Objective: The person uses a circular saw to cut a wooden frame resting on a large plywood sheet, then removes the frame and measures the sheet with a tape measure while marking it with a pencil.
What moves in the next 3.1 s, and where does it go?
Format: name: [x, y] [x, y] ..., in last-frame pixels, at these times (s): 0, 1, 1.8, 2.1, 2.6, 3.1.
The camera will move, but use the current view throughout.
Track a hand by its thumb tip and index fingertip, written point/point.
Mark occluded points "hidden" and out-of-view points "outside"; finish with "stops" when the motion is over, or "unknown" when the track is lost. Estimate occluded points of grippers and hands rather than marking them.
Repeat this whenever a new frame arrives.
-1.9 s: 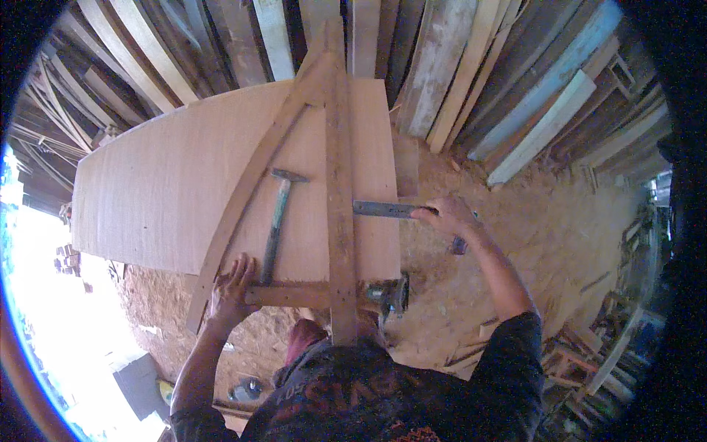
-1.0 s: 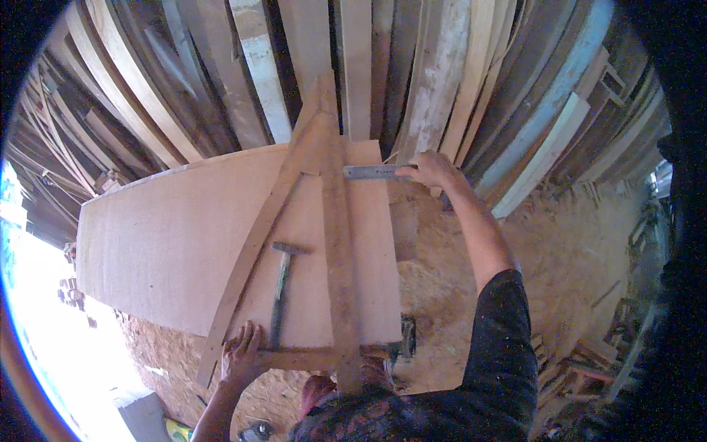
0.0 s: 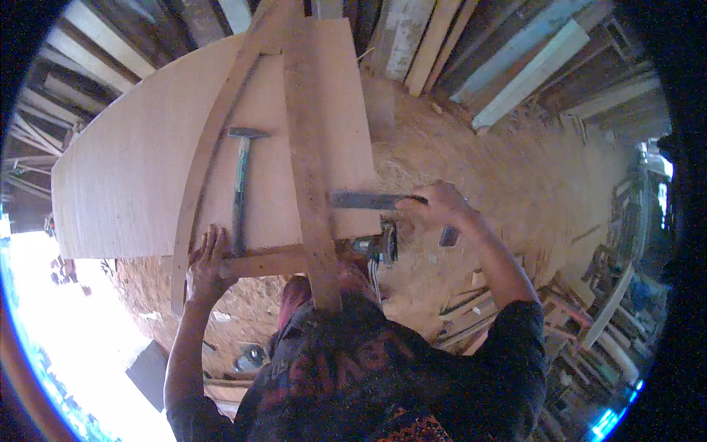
metal try square: [398, 202] [402, 195] [188, 144] [180, 145] stops
green-handled hammer: [241, 177] [241, 177] [241, 177] [246, 173] [315, 163] [332, 288]
left hand: [237, 275]/[221, 230] [250, 261]/[231, 219] [264, 256]/[249, 217] [263, 249]/[249, 214] [261, 256]/[245, 214] [239, 244]/[241, 217]
right hand: [402, 207]/[411, 203] [408, 201]/[408, 183] [185, 114]/[196, 115] [239, 164]/[252, 127] [309, 209]/[322, 192] [339, 307]/[350, 300]

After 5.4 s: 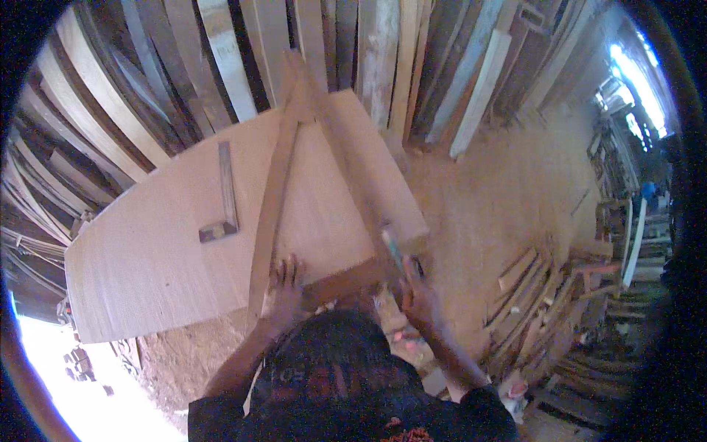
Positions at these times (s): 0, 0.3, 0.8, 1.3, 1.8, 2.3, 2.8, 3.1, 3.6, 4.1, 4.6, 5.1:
green-handled hammer: [393, 250] [399, 219] [373, 159] [348, 122] [347, 128] [344, 138] [320, 177] [325, 174] [314, 142] [312, 140] [314, 150] [229, 248]
left hand: [309, 302]/[298, 262] [312, 296]/[301, 265] [306, 296]/[302, 272] [311, 299]/[305, 276] [309, 296]/[305, 272] [315, 294]/[309, 271] [318, 292]/[313, 267] [318, 293]/[313, 268] [321, 294]/[319, 270] [321, 293]/[318, 270] [320, 293]/[316, 269] [321, 303]/[315, 276]
right hand: [404, 282]/[411, 258] [402, 260]/[408, 237] [381, 192]/[385, 167] [361, 149]/[359, 125] [363, 153]/[359, 130] [358, 164]/[355, 142] [342, 204]/[335, 182] [343, 202]/[340, 179] [332, 167]/[329, 147] [330, 161]/[325, 140] [323, 178]/[323, 156] [239, 277]/[237, 255]

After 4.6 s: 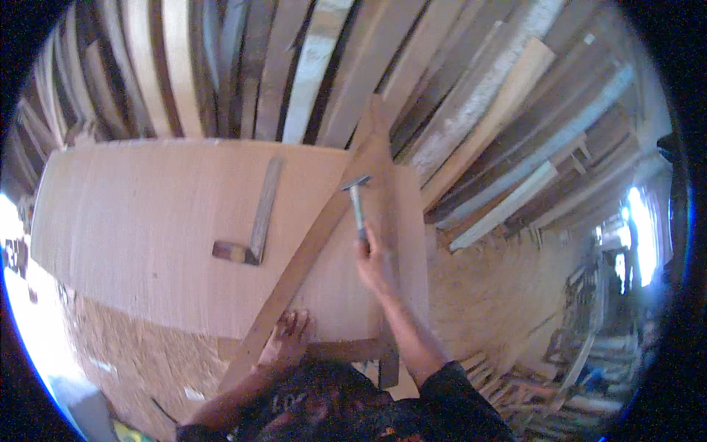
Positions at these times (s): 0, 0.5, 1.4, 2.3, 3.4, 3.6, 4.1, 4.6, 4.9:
green-handled hammer: [358, 210] [238, 268] [217, 260] stops
teal circular saw: hidden hidden [380, 352] [380, 352] [360, 403] [358, 411] [420, 400] [456, 301] [410, 237]
left hand: [302, 341]/[308, 319] [295, 347]/[299, 321] [270, 331]/[270, 292] [326, 255]/[304, 227] [368, 275]/[356, 229] [344, 292]/[349, 251] unknown
right hand: [353, 241]/[363, 220] [232, 299]/[237, 274] [364, 374]/[360, 372] [337, 368]/[338, 368] [353, 407]/[365, 405] [356, 412]/[362, 410] [421, 400]/[436, 397] [458, 311]/[470, 298] [408, 230]/[418, 229]

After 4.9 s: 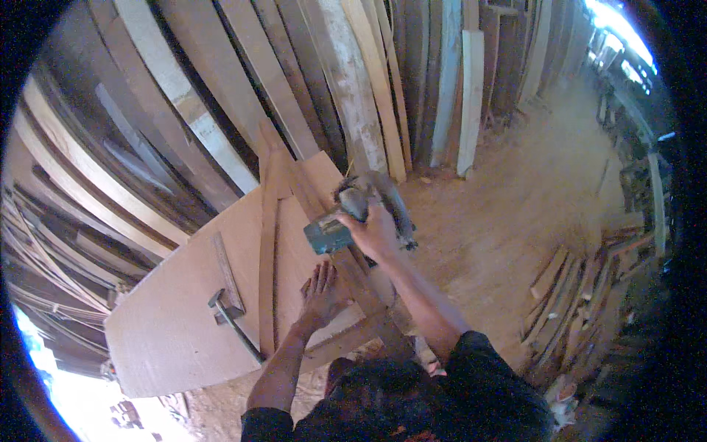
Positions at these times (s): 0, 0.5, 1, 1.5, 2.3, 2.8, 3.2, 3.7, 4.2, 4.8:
teal circular saw: [360, 217] [348, 216] [351, 214] [330, 219] [289, 216] [330, 216] [371, 209] [418, 244] [483, 339] [475, 317]
left hand: [351, 303]/[330, 267] [288, 263]/[280, 255] [382, 222]/[379, 211] [344, 178]/[339, 167] [335, 168]/[330, 164] [348, 169]/[342, 165] [363, 198]/[351, 182] [296, 291]/[281, 282] [286, 274]/[274, 262] [291, 250]/[271, 235]
right hand: [341, 217]/[356, 207] [306, 236]/[322, 220] [297, 240]/[299, 230] [307, 232]/[318, 209] [315, 237]/[322, 219] [315, 235]/[323, 216] [330, 219]/[329, 214] [416, 254]/[417, 243] [484, 332]/[490, 321] [482, 338]/[491, 320]

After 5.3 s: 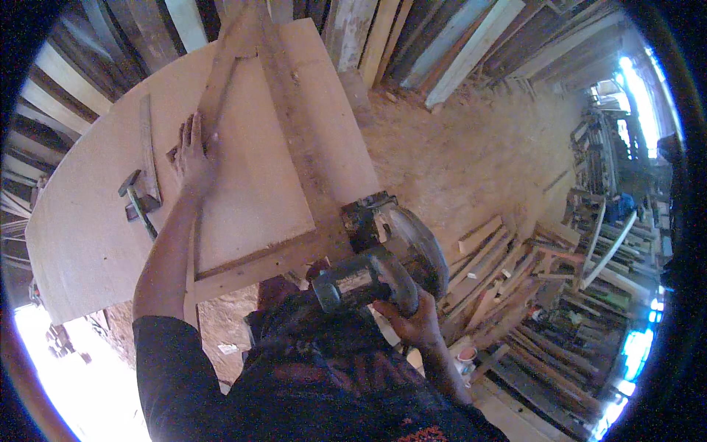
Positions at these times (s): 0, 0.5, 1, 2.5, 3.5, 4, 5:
teal circular saw: [387, 263] [385, 251] [383, 241] [376, 203] [367, 170] [359, 149] [346, 113]
left hand: [213, 136]/[196, 113] [216, 136]/[198, 115] [218, 137]/[199, 115] [221, 142]/[203, 118] [225, 147]/[206, 122] [226, 147]/[208, 124] [226, 151]/[210, 127]
right hand: [373, 306]/[383, 287] [376, 296]/[386, 294] [375, 286]/[385, 283] [367, 246]/[377, 240] [357, 207]/[367, 201] [350, 182]/[360, 175] [333, 137]/[345, 133]

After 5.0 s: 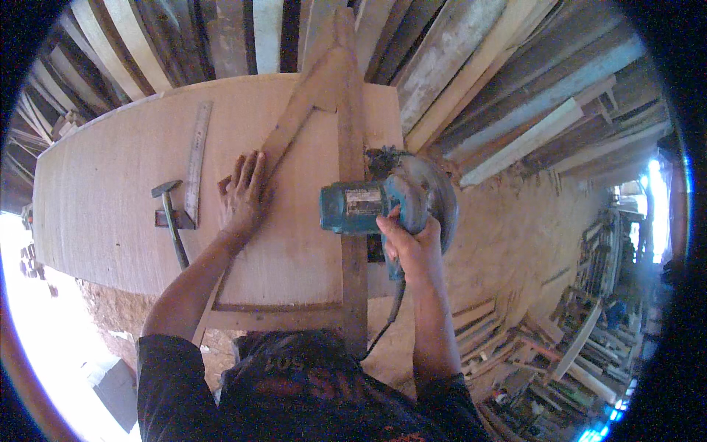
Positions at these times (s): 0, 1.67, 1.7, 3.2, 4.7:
teal circular saw: [398, 201] [392, 146] [392, 146] [383, 131] [384, 126]
left hand: [268, 184]/[260, 155] [269, 185]/[260, 155] [269, 185]/[260, 155] [239, 181]/[231, 153] [262, 189]/[252, 158]
right hand: [380, 220]/[391, 219] [375, 151]/[386, 152] [375, 150]/[386, 151] [341, 119]/[341, 125] [362, 127]/[373, 129]

